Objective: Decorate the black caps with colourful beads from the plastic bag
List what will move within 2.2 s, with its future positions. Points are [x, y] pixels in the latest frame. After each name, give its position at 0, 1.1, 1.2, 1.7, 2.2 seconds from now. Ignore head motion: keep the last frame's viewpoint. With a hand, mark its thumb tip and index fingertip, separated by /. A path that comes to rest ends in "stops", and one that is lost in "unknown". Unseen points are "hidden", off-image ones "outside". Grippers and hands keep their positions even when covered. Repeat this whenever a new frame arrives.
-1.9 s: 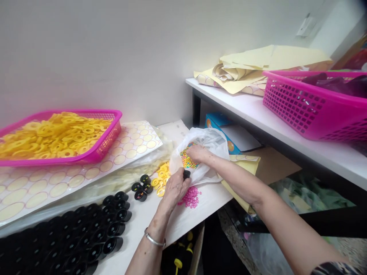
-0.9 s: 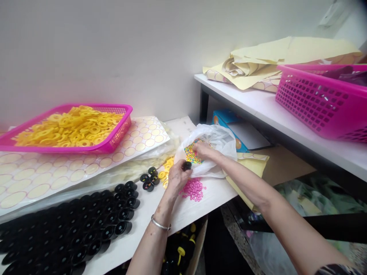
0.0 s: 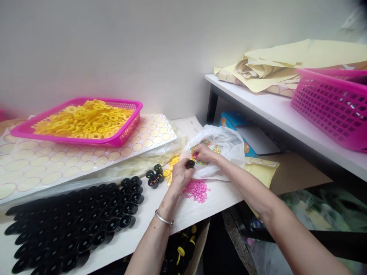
black cap: [190, 163] [193, 167] [192, 168] [162, 200] [156, 183]
left hand: [192, 169]/[193, 165] [196, 172]/[195, 166] [194, 174]/[193, 169] [166, 201]/[162, 194] [160, 185]/[158, 185]
right hand: [196, 158]/[194, 158] [200, 156]/[198, 157] [201, 156]/[198, 157] [200, 186]/[197, 187] [207, 201]/[204, 203]

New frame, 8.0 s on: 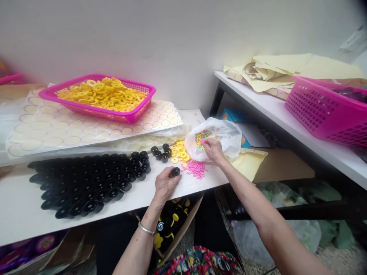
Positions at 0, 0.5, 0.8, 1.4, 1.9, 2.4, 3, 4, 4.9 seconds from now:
black cap: [175, 172] [175, 173] [176, 172] [182, 161] [193, 153] [197, 144] [198, 145] [183, 163] [199, 153]
left hand: [179, 176]/[177, 170] [179, 176]/[177, 171] [179, 176]/[177, 171] [186, 163]/[184, 159] [197, 156]/[196, 151] [199, 148]/[200, 143] [202, 149]/[202, 145] [187, 167]/[186, 160] [203, 158]/[204, 153]
right hand: [204, 145]/[203, 148] [203, 141]/[200, 139] [203, 139]/[200, 139] [200, 140]/[200, 137] [199, 142]/[197, 142] [204, 140]/[203, 138] [203, 141]/[201, 143] [200, 146]/[199, 148] [204, 144]/[204, 145]

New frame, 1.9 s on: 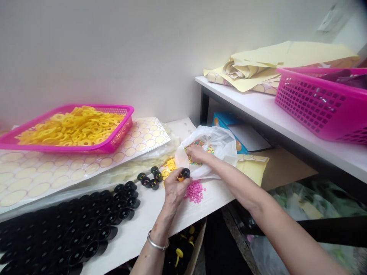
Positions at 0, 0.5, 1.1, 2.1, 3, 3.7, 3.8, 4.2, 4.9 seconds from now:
black cap: [185, 173] [189, 161] [190, 162] [175, 188] [191, 173] [169, 183] [166, 185] [156, 190] [156, 190]
left hand: [189, 177]/[188, 171] [191, 166]/[192, 159] [194, 167]/[194, 161] [180, 194]/[178, 185] [196, 179]/[196, 172] unknown
right hand: [192, 156]/[190, 157] [195, 156]/[194, 153] [194, 158]/[192, 160] [194, 162]/[192, 164] [194, 163]/[194, 164] [187, 235]/[188, 239] unknown

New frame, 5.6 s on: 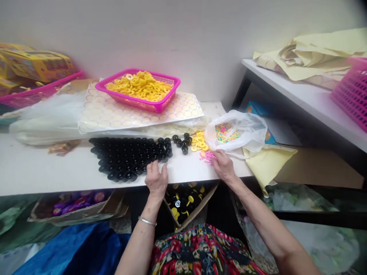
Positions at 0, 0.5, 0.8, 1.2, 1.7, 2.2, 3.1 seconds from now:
black cap: hidden [161, 156] [183, 162] [190, 161] [198, 150] [214, 136] [191, 156]
left hand: [165, 164]/[159, 161] [169, 158]/[166, 158] [184, 163]/[183, 158] [194, 163]/[190, 156] [202, 154]/[199, 146] [218, 139]/[219, 135] [196, 158]/[194, 153]
right hand: [214, 158]/[210, 156] [228, 132]/[226, 133] [223, 129]/[221, 128] [223, 132]/[221, 134] [217, 133]/[217, 132] [222, 134]/[217, 135] [220, 135]/[220, 135]

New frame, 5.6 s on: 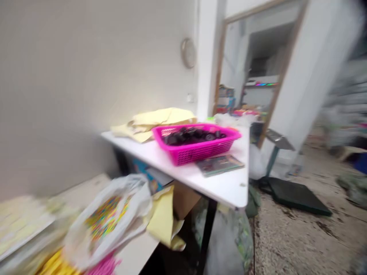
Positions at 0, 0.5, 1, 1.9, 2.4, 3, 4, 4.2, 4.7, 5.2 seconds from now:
small pink scoop: hidden [104, 226] hidden hidden [94, 230] [103, 227] [109, 219] [107, 220] [102, 224] hidden
black cap: hidden outside outside [86, 244] [78, 256] outside outside stops
black cap: hidden hidden hidden hidden hidden hidden hidden hidden outside [62, 268]

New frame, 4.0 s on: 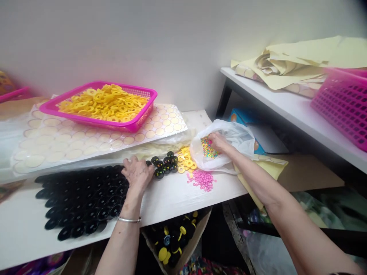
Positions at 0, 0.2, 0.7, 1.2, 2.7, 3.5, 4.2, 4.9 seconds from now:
black cap: hidden hidden [176, 153] [193, 154] [181, 175] [168, 177] stops
black cap: hidden hidden [147, 173] [147, 173] [147, 173] [148, 170] [150, 165] [197, 160]
left hand: [152, 165]/[148, 167] [151, 163]/[147, 165] [182, 157]/[177, 151] [198, 158]/[197, 149] [187, 177]/[184, 170] [147, 175]/[148, 175] [154, 167]/[154, 168] [199, 165]/[196, 150]
right hand: [213, 143]/[209, 143] [212, 141]/[209, 142] [206, 147]/[206, 145] [211, 148]/[207, 149] [209, 148]/[209, 146] [208, 147]/[205, 147] [206, 148]/[207, 144] [200, 160]/[196, 161]

